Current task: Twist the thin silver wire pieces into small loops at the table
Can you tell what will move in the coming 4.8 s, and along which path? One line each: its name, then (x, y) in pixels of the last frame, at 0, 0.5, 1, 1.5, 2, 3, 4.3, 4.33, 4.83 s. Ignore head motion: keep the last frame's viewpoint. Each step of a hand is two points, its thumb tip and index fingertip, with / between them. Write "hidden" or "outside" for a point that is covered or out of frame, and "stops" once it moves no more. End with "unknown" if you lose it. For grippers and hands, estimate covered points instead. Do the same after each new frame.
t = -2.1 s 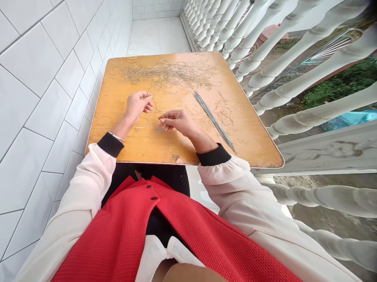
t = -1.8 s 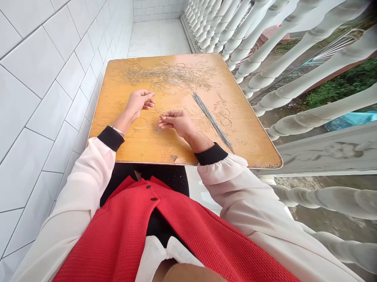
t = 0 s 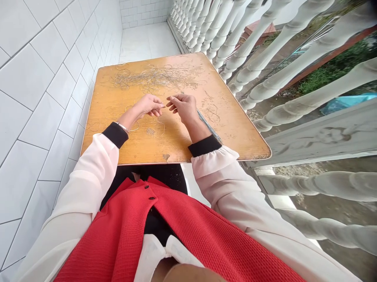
thin bent silver wire piece: (166, 109) (169, 121) (170, 120) (168, 119) (157, 107) (160, 110) (133, 122) (133, 122) (137, 121)
left hand: (167, 106)/(162, 108) (162, 113)/(163, 117) (164, 111)/(165, 114) (161, 111)/(162, 114) (152, 94)/(154, 97) (152, 104)/(153, 103) (126, 135)/(133, 132) (125, 136)/(133, 132) (126, 139)/(131, 138)
right hand: (167, 97)/(167, 100) (169, 94)/(170, 100) (169, 90)/(169, 97) (178, 81)/(171, 94) (165, 90)/(161, 105) (176, 108)/(178, 110) (141, 121)/(138, 123) (140, 121)/(137, 124) (150, 120)/(149, 121)

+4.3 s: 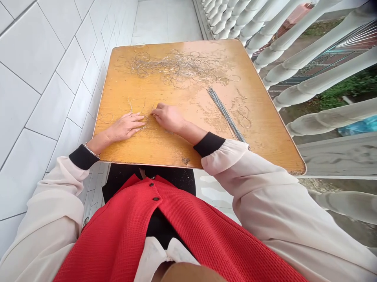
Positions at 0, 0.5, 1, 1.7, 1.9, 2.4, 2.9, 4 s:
thin bent silver wire piece: (149, 115) (154, 114) (156, 115) (158, 113) (158, 113) (162, 114) (162, 100) (161, 99)
left hand: (138, 130)/(145, 126) (138, 134)/(144, 133) (138, 135)/(143, 135) (137, 133)/(139, 131) (138, 131)/(140, 130) (151, 115)/(154, 116) (164, 117)/(162, 111) (164, 115)/(161, 106)
right hand: (156, 115)/(151, 117) (168, 115)/(165, 116) (166, 116)/(160, 116) unknown

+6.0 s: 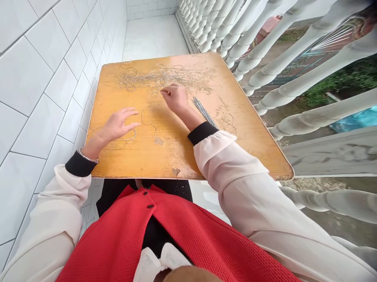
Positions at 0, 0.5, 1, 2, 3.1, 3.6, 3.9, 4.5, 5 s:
thin silver wire piece: hidden hidden hidden (160, 72) (158, 74) (160, 76) (156, 88) (154, 114) (155, 117)
left hand: (138, 125)/(138, 115) (140, 104)/(143, 100) (140, 109)/(143, 105) (152, 99)/(147, 87) (155, 75)/(156, 81) (155, 80)/(155, 82) (152, 91)/(153, 91) (149, 114)/(151, 115) (149, 103)/(151, 110)

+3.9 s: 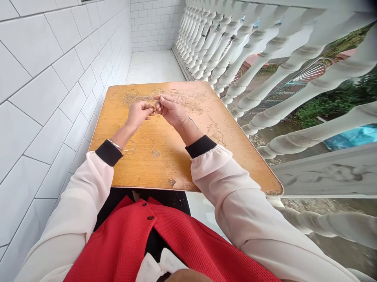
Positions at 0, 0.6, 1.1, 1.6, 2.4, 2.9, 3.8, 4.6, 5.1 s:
thin silver wire piece: (155, 107) (153, 129) (153, 131) (152, 131) (155, 128) (155, 129) (155, 131) stops
left hand: (152, 109)/(152, 109) (149, 128)/(150, 129) (149, 119)/(150, 125) (150, 121)/(151, 127) (152, 124)/(154, 131) (152, 128)/(152, 133) (155, 130)/(155, 136) (152, 133)/(151, 138) (153, 130)/(153, 135)
right hand: (155, 94)/(155, 100) (152, 125)/(156, 131) (150, 127)/(154, 134) (149, 130)/(153, 135) (156, 130)/(155, 130) (159, 129)/(155, 131) (158, 131)/(154, 135) (149, 132)/(155, 138) (150, 129)/(157, 134)

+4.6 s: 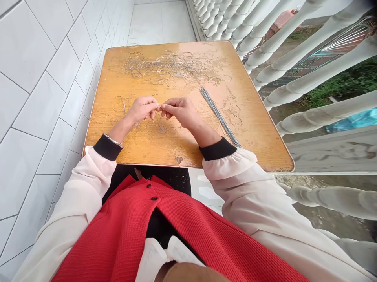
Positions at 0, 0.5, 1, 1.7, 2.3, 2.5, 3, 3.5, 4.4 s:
thin silver wire piece: (160, 108) (162, 106) (163, 102) (163, 101) (164, 99) (164, 99) (166, 98) (168, 99) (169, 102)
left hand: (158, 107)/(158, 112) (160, 102)/(160, 109) (163, 98)/(164, 106) (159, 100)/(162, 105) (159, 98)/(163, 103) (160, 97)/(162, 104) (161, 97)/(161, 105) (164, 100)/(166, 104) (169, 105)/(170, 109)
right hand: (155, 105)/(161, 112) (157, 101)/(164, 108) (161, 98)/(167, 105) (163, 95)/(166, 102) (161, 95)/(168, 101) (164, 93)/(167, 101) (170, 94)/(167, 100) stops

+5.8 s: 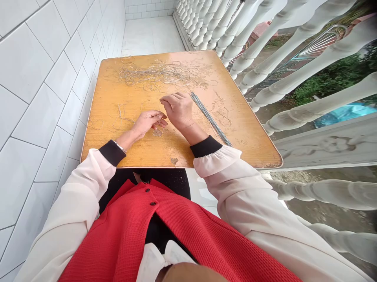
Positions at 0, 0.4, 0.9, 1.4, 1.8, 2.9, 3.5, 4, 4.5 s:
thin silver wire piece: (163, 110) (158, 114) (162, 105) (163, 106) (158, 114) (160, 104) (160, 106) (161, 101) (151, 104)
left hand: (163, 114)/(165, 118) (160, 107)/(163, 112) (159, 103)/(163, 108) (161, 109)/(164, 112) (159, 107)/(161, 110) (156, 109)/(159, 111) (159, 108)/(160, 111) (158, 102)/(161, 104) (152, 96)/(151, 100)
right hand: (162, 100)/(158, 102) (171, 93)/(167, 92) (164, 100)/(161, 104) (164, 100)/(161, 104) (164, 102)/(158, 99) (166, 99)/(161, 106) (162, 102)/(158, 108) (164, 98)/(160, 102) (152, 105)/(152, 106)

